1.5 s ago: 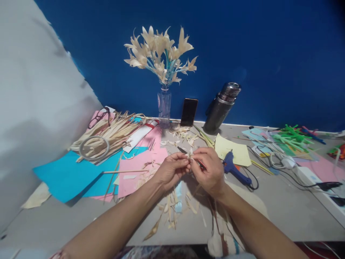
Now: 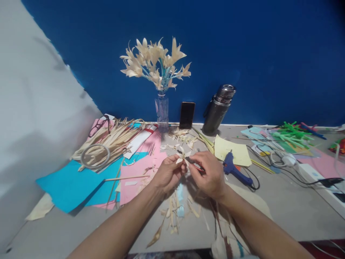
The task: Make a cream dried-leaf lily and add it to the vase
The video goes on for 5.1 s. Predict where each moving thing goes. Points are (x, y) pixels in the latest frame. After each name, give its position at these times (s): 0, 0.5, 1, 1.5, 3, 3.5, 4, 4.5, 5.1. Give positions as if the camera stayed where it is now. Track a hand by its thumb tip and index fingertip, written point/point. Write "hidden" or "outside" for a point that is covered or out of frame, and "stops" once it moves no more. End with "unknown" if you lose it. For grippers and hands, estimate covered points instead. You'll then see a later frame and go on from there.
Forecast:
right hand: (191, 164)/(189, 160) (192, 164)/(188, 165) (191, 164)/(186, 165) (192, 161)/(189, 163) (193, 161)/(191, 163) (192, 163)/(191, 165) (191, 164)/(190, 166) (187, 169)/(185, 163) (201, 156)/(200, 158)

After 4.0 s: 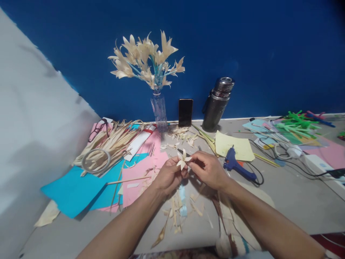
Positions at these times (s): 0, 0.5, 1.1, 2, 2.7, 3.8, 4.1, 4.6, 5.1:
right hand: (191, 163)/(190, 165) (186, 169)/(184, 163) (200, 155)/(199, 157) (192, 161)/(189, 162) (192, 160)/(191, 159) (192, 162)/(187, 163) (192, 163)/(188, 164) (193, 162)/(190, 164) (192, 162)/(189, 162)

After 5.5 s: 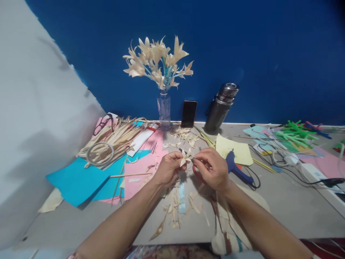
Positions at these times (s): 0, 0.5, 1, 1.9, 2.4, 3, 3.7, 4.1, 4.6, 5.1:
cream dried-leaf lily: (185, 158) (186, 159) (188, 158) (186, 157) (187, 158) (186, 157) (187, 155) (191, 158) (191, 159) (192, 162)
left hand: (189, 160)/(184, 160) (188, 161)/(183, 159) (189, 161)/(185, 161) (187, 161)/(183, 160) (189, 161)/(185, 160) (188, 162)/(181, 160) (187, 161)/(180, 159) (192, 165)/(186, 164) (193, 165)/(186, 165) (198, 168)/(191, 167)
right hand: (198, 159)/(195, 159) (195, 162)/(193, 158) (194, 163)/(190, 163) (193, 162)/(191, 161) (191, 163)/(190, 164) (193, 163)/(190, 161) (216, 155)/(216, 157) (196, 165)/(193, 166) (243, 153)/(241, 154) (245, 155)/(243, 158)

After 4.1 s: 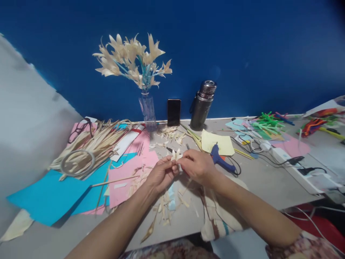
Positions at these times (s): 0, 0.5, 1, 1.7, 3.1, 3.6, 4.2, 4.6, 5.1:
cream dried-leaf lily: (176, 156) (176, 157) (177, 160) (187, 167) (191, 178) (191, 177) (191, 176) (188, 163) (208, 129)
left hand: (177, 162)/(172, 163) (178, 163)/(172, 164) (182, 165)/(177, 164) (191, 172)/(192, 167) (193, 177)/(189, 179) (191, 176)/(188, 178) (193, 175)/(189, 177) (191, 168)/(188, 165) (207, 132)/(204, 131)
right hand: (181, 163)/(178, 163) (223, 146)/(222, 146) (224, 147)/(223, 150) (227, 159)/(227, 160) (210, 167)/(217, 157) (217, 174)/(220, 158) stops

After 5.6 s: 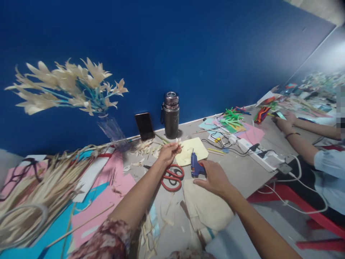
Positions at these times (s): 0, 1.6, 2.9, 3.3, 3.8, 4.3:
cream dried-leaf lily: (178, 144) (151, 161) (168, 169) (169, 169) (164, 170) (164, 166)
blue hot glue gun: (196, 166) (182, 166) (185, 156) stops
left hand: (179, 145)/(177, 145) (150, 166)/(147, 166) (167, 174)/(166, 175) (169, 175)/(168, 175) (167, 174)/(163, 175) (164, 173)/(161, 173)
right hand: (195, 181)/(198, 165) (178, 177)/(178, 173) (177, 169)/(177, 164) (177, 170)/(176, 164) (177, 167)/(180, 161) (177, 169)/(178, 164)

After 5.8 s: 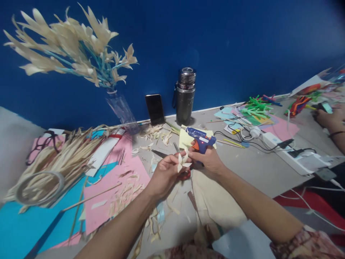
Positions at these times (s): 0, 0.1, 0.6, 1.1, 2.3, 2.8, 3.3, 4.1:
cream dried-leaf lily: (183, 161) (187, 165) (187, 161) (187, 162) (172, 159) (173, 158) (172, 158) (161, 151)
blue hot glue gun: (201, 140) (200, 140) (194, 144) (197, 143) (199, 150) (198, 151) (200, 144) hidden
left hand: (185, 166)/(179, 166) (187, 167)/(181, 168) (185, 163)/(183, 165) (183, 165)/(184, 167) (167, 159)/(172, 161) (168, 159)/(173, 161) (168, 159)/(171, 161) (164, 158)/(161, 158)
right hand: (188, 153)/(193, 145) (188, 153)/(192, 146) (184, 158)/(187, 152) (188, 157)/(188, 150) (198, 155)/(198, 164) (195, 156)/(199, 166) (196, 150)/(198, 152) (175, 159)/(171, 159)

